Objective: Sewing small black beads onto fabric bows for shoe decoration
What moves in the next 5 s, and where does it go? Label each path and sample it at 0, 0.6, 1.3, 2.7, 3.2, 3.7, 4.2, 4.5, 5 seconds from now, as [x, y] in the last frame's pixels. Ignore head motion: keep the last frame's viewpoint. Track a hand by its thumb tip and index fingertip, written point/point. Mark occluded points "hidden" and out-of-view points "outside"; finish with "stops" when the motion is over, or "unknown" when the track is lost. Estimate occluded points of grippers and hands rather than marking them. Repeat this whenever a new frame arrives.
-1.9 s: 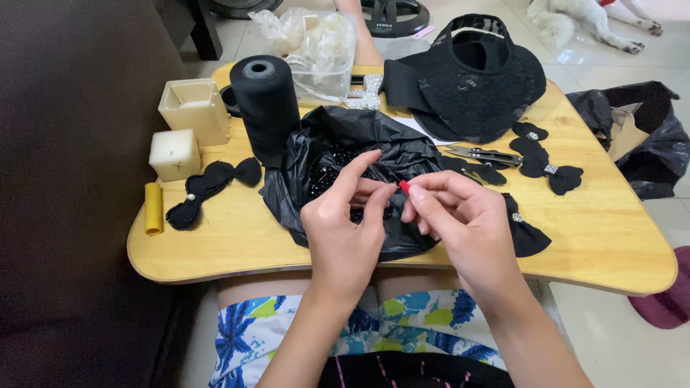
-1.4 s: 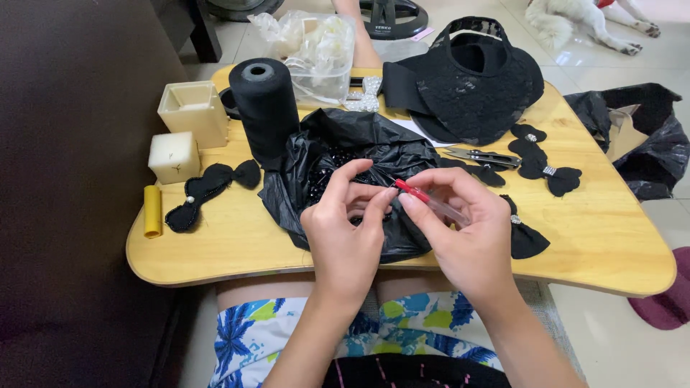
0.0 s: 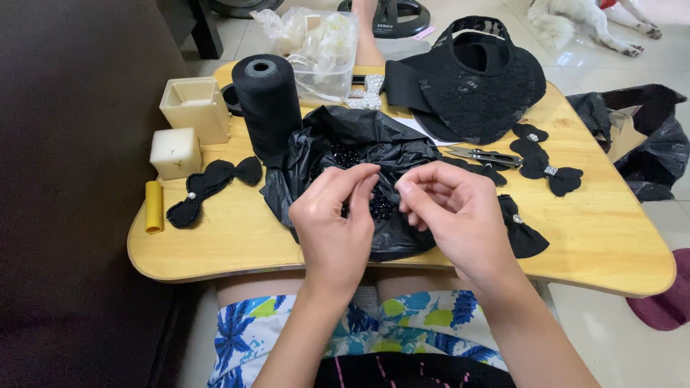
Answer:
sewing needle with black thread: [386, 177] [375, 165] [382, 164] hidden hidden hidden hidden [329, 135] [288, 155]
left hand: [370, 172]/[380, 168] [366, 164]/[375, 162] [370, 165]/[381, 163] [224, 18]/[229, 27] [353, 14]/[360, 21] [271, 99]/[277, 88] [293, 102]/[304, 115] [315, 120]/[323, 140] [287, 151]/[280, 130]
right hand: [402, 186]/[396, 184] [461, 179]/[456, 176] [418, 140]/[408, 144] [383, 153]/[378, 163] [510, 148]/[506, 154] [551, 168]/[549, 175] [490, 137]/[496, 128] [341, 138]/[337, 127] [300, 156]/[293, 159]

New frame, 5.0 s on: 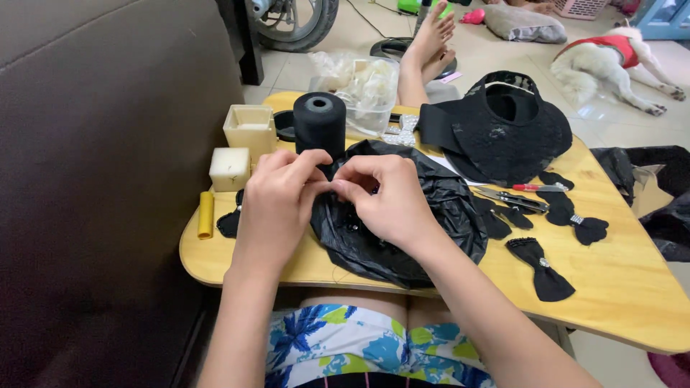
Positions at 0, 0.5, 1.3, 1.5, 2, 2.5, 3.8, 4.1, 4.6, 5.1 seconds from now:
sewing needle with black thread: [330, 183] [323, 158] [379, 156] [378, 156] hidden hidden hidden hidden hidden hidden
left hand: [330, 180]/[327, 162] [343, 164]/[359, 172] [226, 165]/[241, 180] [185, 168]/[203, 174] [160, 179]/[174, 179] [164, 182]/[177, 182] [334, 154]/[289, 147] [319, 164]/[299, 169] [295, 186]/[293, 202] [295, 188]/[298, 201]
right hand: [339, 185]/[333, 188] [342, 175]/[341, 168] [386, 148]/[381, 155] [386, 150]/[380, 157] [388, 150]/[383, 155] [423, 153]/[419, 160] [422, 164]/[417, 168] [451, 163]/[445, 166] [451, 158]/[423, 145] [445, 165]/[423, 162]

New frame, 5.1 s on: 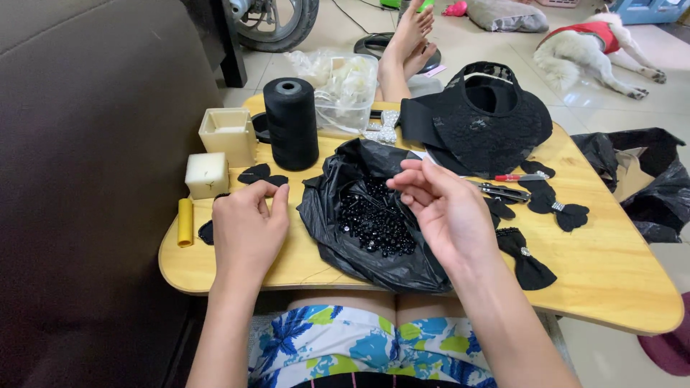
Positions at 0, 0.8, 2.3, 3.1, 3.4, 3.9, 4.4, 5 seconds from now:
left hand: [281, 190]/[284, 203] [281, 188]/[288, 200] [280, 212]/[282, 211] [202, 181]/[207, 169] [204, 186]/[204, 172] [210, 188]/[205, 178] [258, 169]/[239, 180] [293, 146]/[270, 162]
right hand: [430, 160]/[408, 158] [405, 184]/[395, 180] [454, 133]/[456, 133] [462, 144]/[472, 143] [470, 143]/[481, 142] [505, 146]/[496, 146] [548, 162]/[537, 164] [588, 176]/[577, 178]

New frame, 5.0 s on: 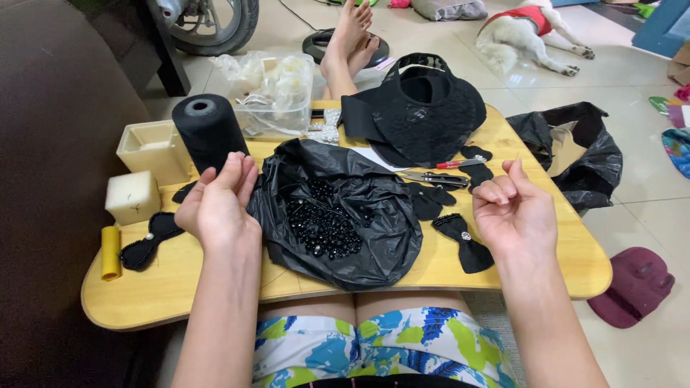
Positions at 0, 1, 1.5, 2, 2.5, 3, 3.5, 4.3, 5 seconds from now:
metal thread snips: [434, 179] [434, 179] [362, 178] [250, 175] [245, 176] [256, 176] [255, 179] [215, 186] [212, 205]
left hand: [229, 155]/[207, 174] [236, 177]/[216, 193] [226, 192]/[182, 196] [207, 197]/[168, 196] [203, 193]/[163, 196] [232, 199]/[230, 199] [222, 193]/[222, 192] [214, 201]/[221, 203] [222, 202]/[226, 206]
right hand: [521, 157]/[512, 160] [472, 187]/[475, 189] [437, 158]/[431, 159] [252, 158]/[258, 184] [231, 207]/[233, 201] [234, 200]/[239, 197] [235, 204]/[239, 198] [226, 171]/[246, 207] [214, 193]/[235, 215]

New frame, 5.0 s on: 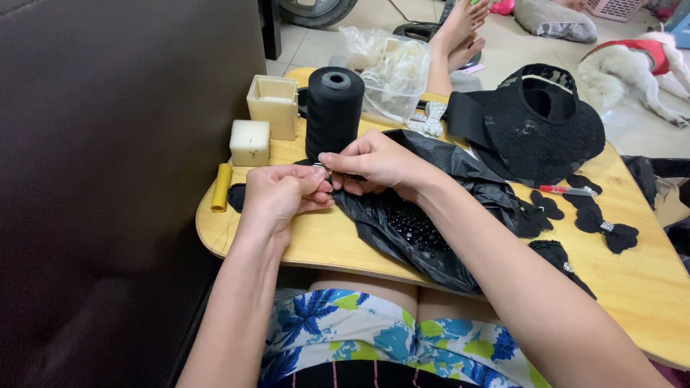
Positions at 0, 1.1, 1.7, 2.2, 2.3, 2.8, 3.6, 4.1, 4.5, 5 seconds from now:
metal thread snips: [334, 170] [556, 185] [669, 222] stops
sewing needle with black thread: hidden hidden hidden [529, 191] [536, 191] hidden hidden hidden [456, 211] [449, 209]
left hand: [320, 170]/[321, 175] [330, 166]/[335, 165] [424, 174]/[424, 175] [300, 139]/[298, 137] [284, 136]/[285, 139] [302, 151]/[304, 154] [329, 151]/[332, 149] [428, 194]/[413, 160] [452, 214]/[424, 163] [456, 222]/[435, 166]
right hand: [323, 159]/[334, 185] [531, 178]/[545, 187] [450, 189]/[439, 201] [538, 198]/[531, 206] [545, 198]/[538, 206] [613, 181]/[583, 196] [630, 177]/[599, 194] [497, 189]/[487, 184] [463, 212]/[455, 193] [458, 212]/[452, 202]

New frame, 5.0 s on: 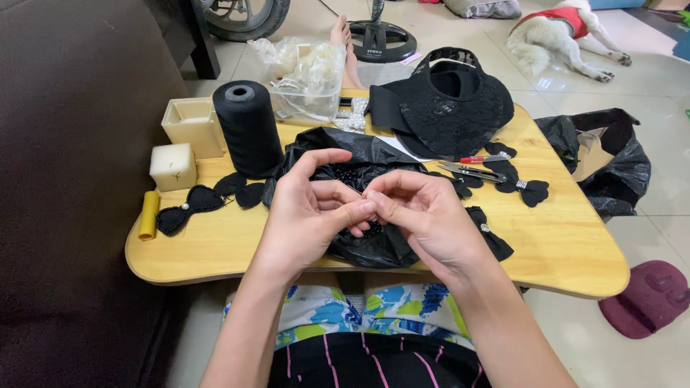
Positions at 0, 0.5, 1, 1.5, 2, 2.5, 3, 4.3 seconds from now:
sewing needle with black thread: [363, 195] [371, 196] [382, 197] [383, 191] [455, 139] [399, 159] [393, 170] hidden
left hand: [371, 206]/[348, 156] [351, 190]/[337, 156] [346, 192]/[330, 169] [363, 198]/[344, 176] [334, 208]/[328, 189] [398, 169]/[392, 159] [393, 174]/[390, 168] [242, 205]/[242, 209]
right hand: [370, 196]/[365, 188] [386, 193]/[384, 200] [387, 189]/[384, 202] [391, 182]/[387, 191] [449, 151]/[455, 152] [409, 167]/[406, 162] [393, 175]/[389, 174] [548, 134]/[553, 137]

